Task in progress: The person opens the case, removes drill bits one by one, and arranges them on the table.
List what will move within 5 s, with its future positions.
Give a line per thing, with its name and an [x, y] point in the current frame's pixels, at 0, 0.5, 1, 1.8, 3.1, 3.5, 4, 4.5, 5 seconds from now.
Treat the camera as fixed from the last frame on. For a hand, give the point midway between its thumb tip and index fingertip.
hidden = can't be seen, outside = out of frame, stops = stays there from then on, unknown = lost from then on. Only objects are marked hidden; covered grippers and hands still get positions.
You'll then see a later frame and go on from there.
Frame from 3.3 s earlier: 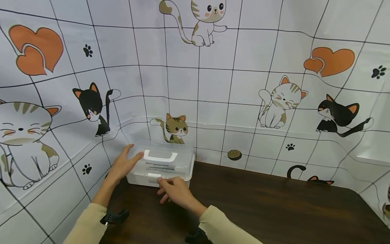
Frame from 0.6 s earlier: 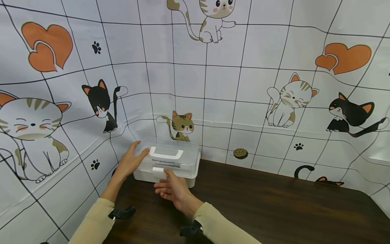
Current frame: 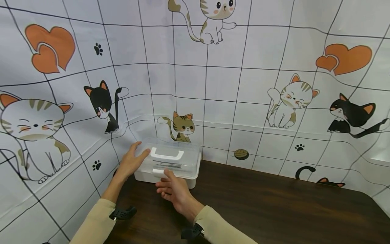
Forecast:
right hand: [161, 174] [160, 179] [162, 185] [168, 183] [186, 162] [187, 166] [187, 166] [187, 166] [190, 162]

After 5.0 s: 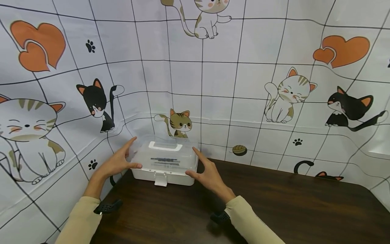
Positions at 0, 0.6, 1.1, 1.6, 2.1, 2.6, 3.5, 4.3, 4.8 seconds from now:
white plastic case with clear lid: [165, 162] [164, 163] [167, 168] [173, 173] [173, 173] [175, 174] [185, 186] [199, 193] [205, 198]
left hand: [138, 150] [138, 146] [137, 141] [138, 142] [142, 143] [143, 142] [154, 143] [166, 156] [174, 163]
right hand: [187, 159] [193, 155] [199, 150] [208, 144] [209, 150] [211, 150] [221, 154] [234, 162] [239, 168]

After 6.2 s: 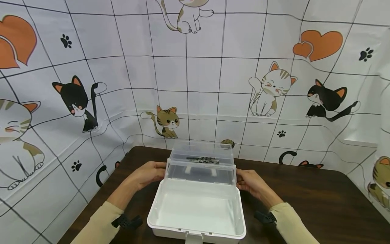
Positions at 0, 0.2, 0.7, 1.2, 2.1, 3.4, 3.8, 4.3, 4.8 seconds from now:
dark twist drill bit: hidden hidden [205, 161] [205, 161] [204, 160] [206, 157] [210, 153] [227, 146] [246, 152]
left hand: [169, 169] [167, 167] [167, 150] [171, 152] stops
right hand: [231, 172] [230, 172] [238, 155] [215, 154] [212, 162] [213, 152] [219, 148] [236, 143] [257, 150]

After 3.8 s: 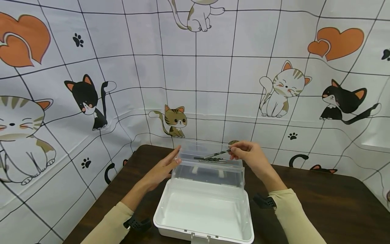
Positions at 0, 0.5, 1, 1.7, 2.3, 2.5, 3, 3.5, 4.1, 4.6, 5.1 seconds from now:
dark twist drill bit: [218, 154] [235, 147] [256, 154] [271, 178] [268, 182] [267, 182] [266, 182] stops
right hand: [227, 149] [246, 144] [267, 152] [281, 175] [277, 180] [276, 181] [275, 182] [273, 181] [252, 165] [221, 160] [218, 162]

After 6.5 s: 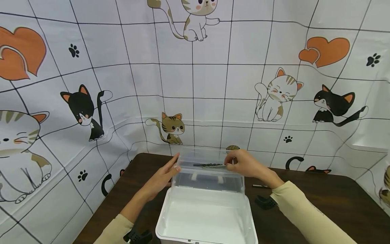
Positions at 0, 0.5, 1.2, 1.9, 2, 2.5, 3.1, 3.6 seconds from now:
thin silver drill bit: [214, 167] [217, 164] [227, 162] [272, 175] [272, 178] [267, 185] stops
right hand: [223, 166] [225, 158] [237, 156] [279, 172] [280, 176] [277, 182] [275, 182] [277, 187]

